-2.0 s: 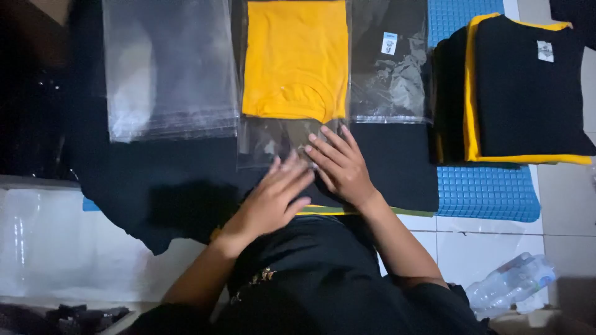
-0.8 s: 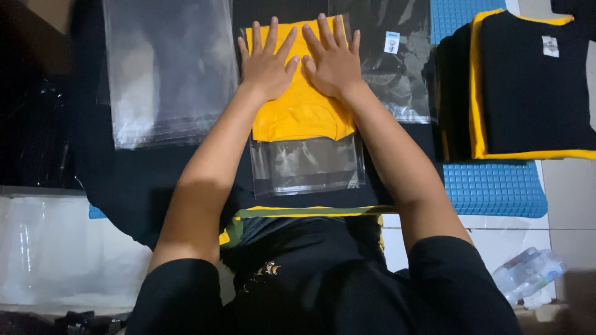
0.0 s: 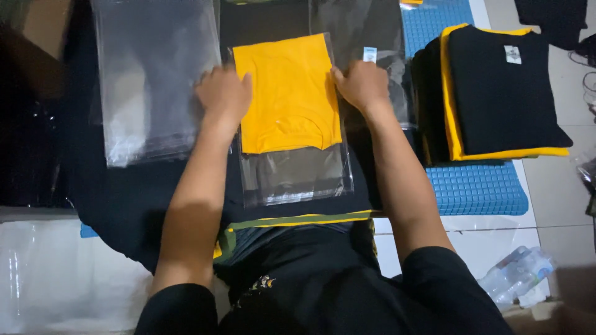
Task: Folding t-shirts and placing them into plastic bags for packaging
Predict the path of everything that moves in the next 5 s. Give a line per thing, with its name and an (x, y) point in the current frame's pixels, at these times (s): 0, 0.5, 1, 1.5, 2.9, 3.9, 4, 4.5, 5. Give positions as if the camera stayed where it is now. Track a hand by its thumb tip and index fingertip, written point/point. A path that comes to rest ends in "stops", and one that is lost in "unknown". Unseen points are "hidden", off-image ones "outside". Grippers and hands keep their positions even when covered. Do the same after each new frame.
yellow t-shirt in clear bag: (289, 110) (287, 107) (363, 44) (363, 32) (373, 24) stops
folded black t-shirt with white label: (503, 91) (503, 91) (503, 91) (503, 91) (503, 91) (501, 95) (498, 97) (484, 95) (300, 98)
left hand: (248, 76)/(234, 79) (249, 103)/(232, 93) (319, 15)/outside (330, 39)/(323, 30) (392, 53)/(391, 43) (475, 91)/(470, 92) (478, 86)/(473, 95) (456, 77)/(458, 57) (273, 80)/(265, 65)
right hand: (336, 70)/(353, 82) (330, 93)/(339, 92) (416, 16)/outside (395, 27)/(412, 15) (530, 149)/(552, 119) (534, 134)/(537, 123) (572, 112)/(594, 104) (556, 101)/(558, 92) (340, 116)/(347, 116)

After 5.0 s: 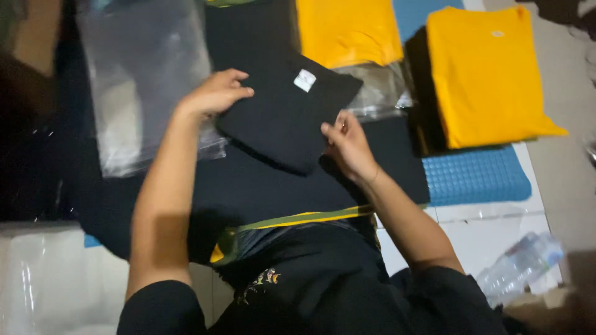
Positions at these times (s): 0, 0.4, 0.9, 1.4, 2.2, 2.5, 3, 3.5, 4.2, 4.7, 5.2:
folded black t-shirt with white label: (284, 107) (292, 111) (293, 111) (279, 86) (282, 95) (280, 84) (285, 88) (281, 90) (272, 106) (272, 94) (271, 95)
left hand: (252, 93)/(244, 79) (246, 112)/(238, 90) (234, 111)/(238, 82) (209, 51)/(217, 38) (224, 102)/(214, 98) (215, 73)/(209, 61) (233, 64)/(211, 56) (255, 118)/(241, 109) (274, 138)/(258, 126) (235, 136)/(239, 125) (154, 137)/(148, 125)
right hand: (322, 124)/(330, 123) (346, 102)/(352, 105) (313, 83)/(325, 67) (318, 77)/(316, 57) (314, 60)/(320, 43) (328, 56)/(333, 55) (331, 85)/(347, 80) (323, 95)/(333, 81) (300, 115)/(296, 106) (276, 137)/(274, 109) (283, 138)/(275, 111)

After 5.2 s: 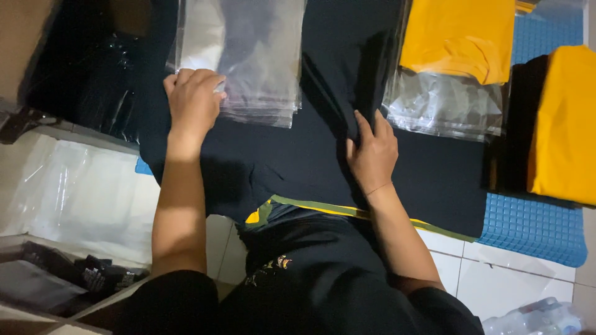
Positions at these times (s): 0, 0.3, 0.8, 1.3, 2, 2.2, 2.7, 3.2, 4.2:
folded black t-shirt with white label: (347, 91) (347, 91) (346, 88) (356, 88) (375, 150) (354, 153) (359, 111) (363, 70) (362, 58)
clear plastic bag: (240, 48) (239, 49) (240, 43) (237, 43) (295, 42) (313, 39) (326, 25) (368, 32) (365, 67)
left hand: (225, 95)/(224, 81) (226, 85)/(222, 82) (266, 95)/(254, 79) (235, 75)/(235, 67) (287, 75)/(290, 59) (300, 78)/(307, 68) (317, 82)/(321, 75) (370, 99)/(374, 99) (304, 68)/(363, 76)
right hand: (351, 140)/(356, 111) (350, 140)/(355, 112) (354, 139)/(357, 114) (363, 142)/(366, 114) (422, 205)/(413, 181) (395, 202)/(384, 183) (386, 167)/(380, 137) (377, 137)/(373, 115) (378, 111)/(378, 82)

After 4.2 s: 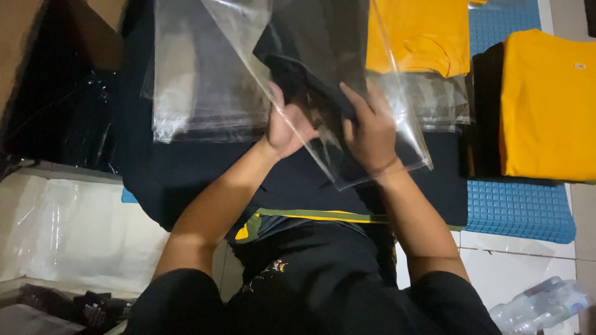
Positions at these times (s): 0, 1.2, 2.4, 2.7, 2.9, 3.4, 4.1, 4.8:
folded black t-shirt with white label: (321, 65) (314, 74) (314, 77) (316, 76) (315, 75) (310, 76) (300, 91) (294, 81)
clear plastic bag: (321, 74) (309, 69) (307, 78) (309, 77) (310, 79) (305, 76) (309, 90) (303, 85)
left hand: (268, 82)/(326, 82) (186, 74)/(214, 52) (184, 76)/(213, 56) (189, 76)/(217, 56) (193, 75)/(222, 54) (269, 74)/(262, 58) (280, 99)/(261, 79) (291, 156)/(296, 133)
right hand: (347, 112)/(340, 85) (321, 94)/(308, 86) (277, 97)/(260, 82) (278, 94)/(267, 69) (275, 103)/(259, 81) (312, 90)/(306, 67) (291, 122)/(300, 85) (293, 111)/(287, 81)

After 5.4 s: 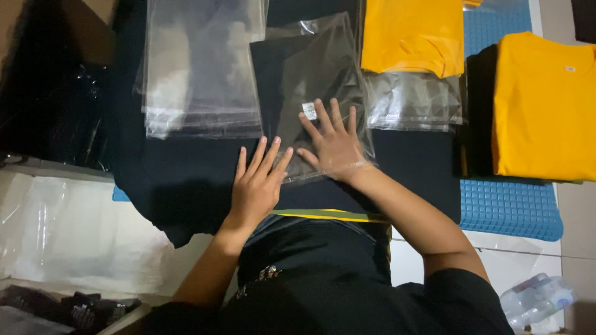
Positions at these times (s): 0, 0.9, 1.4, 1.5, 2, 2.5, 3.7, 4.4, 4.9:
folded black t-shirt with white label: (304, 88) (295, 75) (296, 78) (295, 76) (297, 79) (316, 97) (310, 104) (308, 108) (354, 62)
clear plastic bag: (312, 98) (304, 94) (305, 97) (303, 96) (307, 100) (316, 121) (314, 127) (313, 130) (356, 87)
left hand: (286, 170)/(293, 148) (286, 169)/(293, 148) (287, 172)/(292, 151) (287, 172)/(292, 150) (290, 173)/(294, 153) (283, 200)/(294, 173) (301, 78)/(293, 51) (268, 109)/(249, 115) (303, 67)/(295, 56)
right hand: (300, 153)/(303, 116) (300, 137)/(307, 100) (301, 136)/(314, 104) (301, 133)/(313, 99) (306, 149)/(304, 119) (330, 221)/(327, 188) (315, 80)/(317, 49) (352, 107)/(365, 106) (409, 62)/(413, 58)

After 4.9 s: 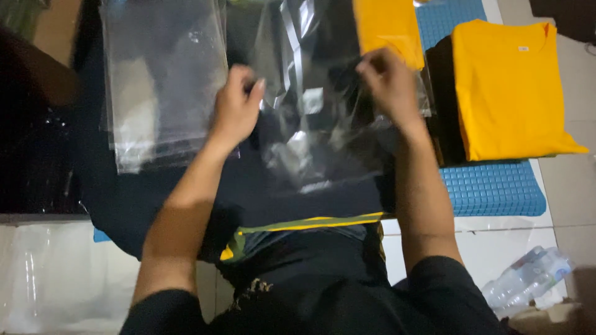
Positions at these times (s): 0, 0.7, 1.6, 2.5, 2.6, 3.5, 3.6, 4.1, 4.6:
folded black t-shirt with white label: (307, 74) (374, 25) (371, 30) stops
clear plastic bag: (314, 98) (371, 46) (377, 49) stops
folded yellow t-shirt with small tag: (510, 91) (510, 91) (510, 91) (509, 99) (509, 103) (526, 147) (533, 150) (350, 100) (275, 134)
left hand: (261, 87)/(252, 77) (342, 44)/(331, 13) (351, 45)/(355, 21) (461, 70)/(468, 48) (469, 62)/(474, 42) (488, 93)/(476, 75) (489, 93)/(483, 85) (287, 114)/(293, 101) (298, 198)/(296, 186)
right hand: (361, 66)/(365, 62) (407, 28)/(418, 16) (407, 68)/(420, 46) (560, 157)/(540, 160) (540, 148)/(536, 158) (578, 193)/(580, 178) (580, 193)/(591, 172) (407, 105)/(409, 78) (276, 81)/(264, 60)

